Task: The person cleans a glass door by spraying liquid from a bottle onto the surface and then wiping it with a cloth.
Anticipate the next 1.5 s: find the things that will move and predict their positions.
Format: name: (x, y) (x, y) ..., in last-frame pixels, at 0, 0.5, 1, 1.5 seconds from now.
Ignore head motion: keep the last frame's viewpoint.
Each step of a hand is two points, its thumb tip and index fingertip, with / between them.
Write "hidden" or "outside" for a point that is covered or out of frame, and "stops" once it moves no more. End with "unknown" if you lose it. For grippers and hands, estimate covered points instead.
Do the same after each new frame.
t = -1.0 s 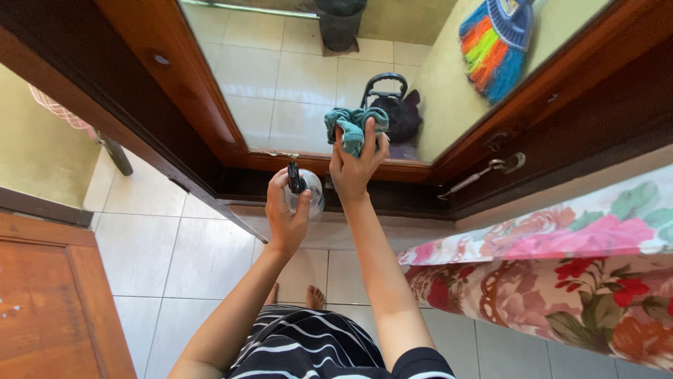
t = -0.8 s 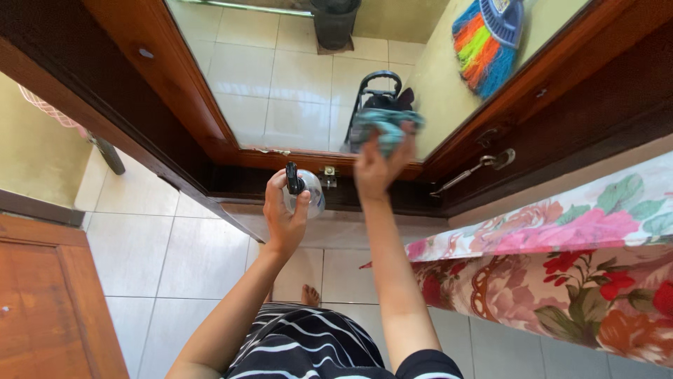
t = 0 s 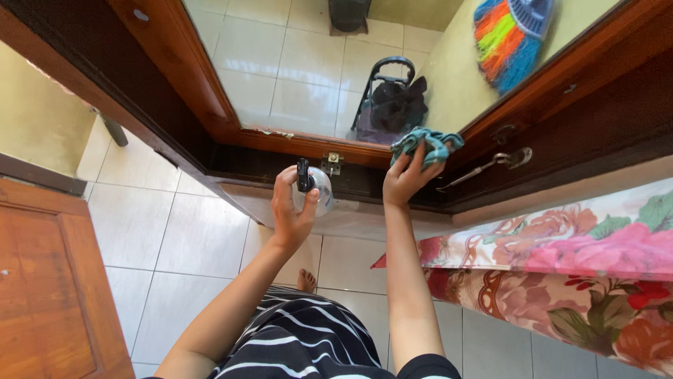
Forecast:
clear spray bottle with black nozzle: (312, 187) (285, 179) (264, 177) (269, 179)
teal cleaning cloth: (427, 146) (440, 133) (343, 128) (431, 148)
left hand: (316, 188)/(304, 173) (290, 178)/(276, 165) (266, 177)/(250, 160) (274, 178)/(261, 164)
right hand: (405, 152)/(421, 138) (416, 141)/(437, 126) (332, 139)/(346, 124) (406, 151)/(432, 142)

